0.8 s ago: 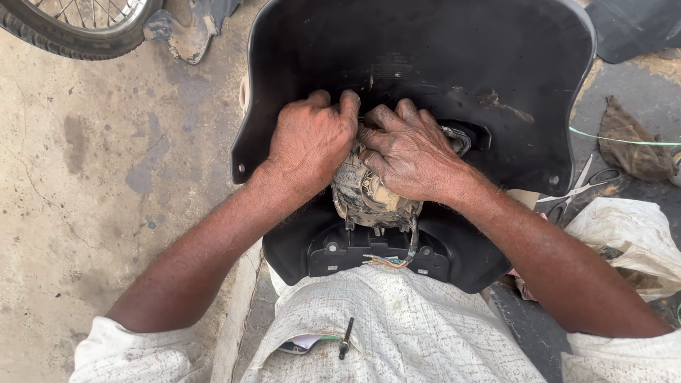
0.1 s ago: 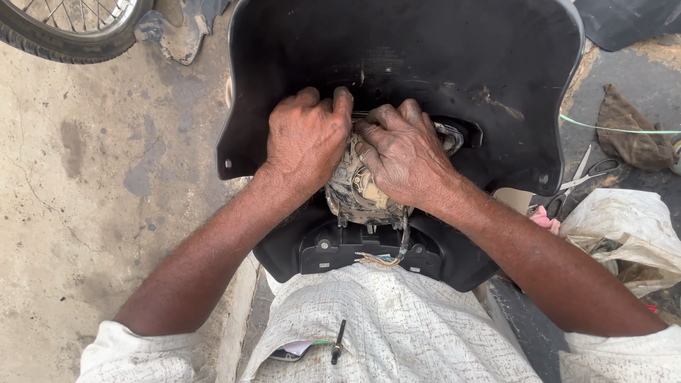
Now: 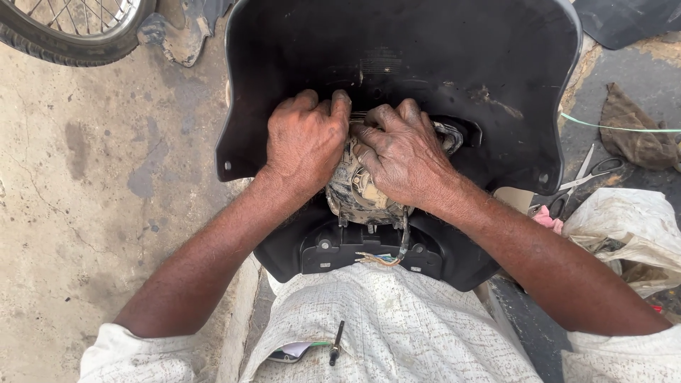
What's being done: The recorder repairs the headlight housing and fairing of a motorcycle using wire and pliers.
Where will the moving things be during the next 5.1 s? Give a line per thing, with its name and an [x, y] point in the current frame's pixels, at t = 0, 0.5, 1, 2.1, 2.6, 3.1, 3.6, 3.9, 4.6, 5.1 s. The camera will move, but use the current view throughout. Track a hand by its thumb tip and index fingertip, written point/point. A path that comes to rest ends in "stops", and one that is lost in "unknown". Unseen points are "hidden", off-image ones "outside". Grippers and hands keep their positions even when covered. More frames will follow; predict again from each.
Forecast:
black motorcycle fairing with headlight housing: [394, 128] [389, 128] [385, 125] [368, 111] [366, 106] [440, 121] [468, 119] [474, 104] [468, 92] [467, 90]
pliers with pink handles: hidden hidden hidden hidden hidden hidden outside [447, 96] [459, 87] [449, 107]
left hand: [329, 120]/[334, 97] [321, 121]/[332, 90] [327, 124]/[336, 97] [325, 114]/[329, 98] [322, 132]/[321, 124] [366, 147]/[373, 110] [369, 174]/[381, 128] [370, 172]/[382, 116] [367, 167]/[373, 117] [365, 162]/[374, 105]
right hand: [363, 153]/[355, 132] [355, 156]/[354, 143] [359, 157]/[358, 138] [504, 240]/[482, 193] [494, 217]/[511, 223] [574, 212]/[567, 224] outside [444, 134]/[475, 124] [454, 120]/[474, 110] [443, 143]/[451, 129]

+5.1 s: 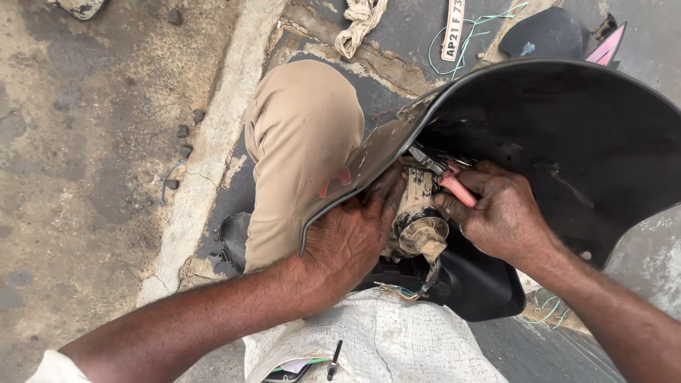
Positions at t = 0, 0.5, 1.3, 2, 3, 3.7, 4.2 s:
black motorcycle fairing with headlight housing: [484, 181] [475, 180] [445, 171] [456, 180] [470, 178] [469, 177] [469, 184]
pliers with pink handles: [444, 176] [431, 177] [414, 164] [432, 168] [434, 168] [434, 165] [425, 173]
left hand: [370, 220]/[391, 170] [376, 189]/[399, 136] [385, 176]/[421, 145] [371, 193]/[409, 155] [372, 215]/[389, 172] [373, 211]/[392, 163] [375, 218]/[394, 169]
right hand: [437, 207]/[442, 194] [427, 204]/[432, 190] [426, 202]/[426, 173] [430, 191]/[444, 166] [438, 203]/[444, 186] [441, 198]/[445, 174] [431, 203]/[431, 181]

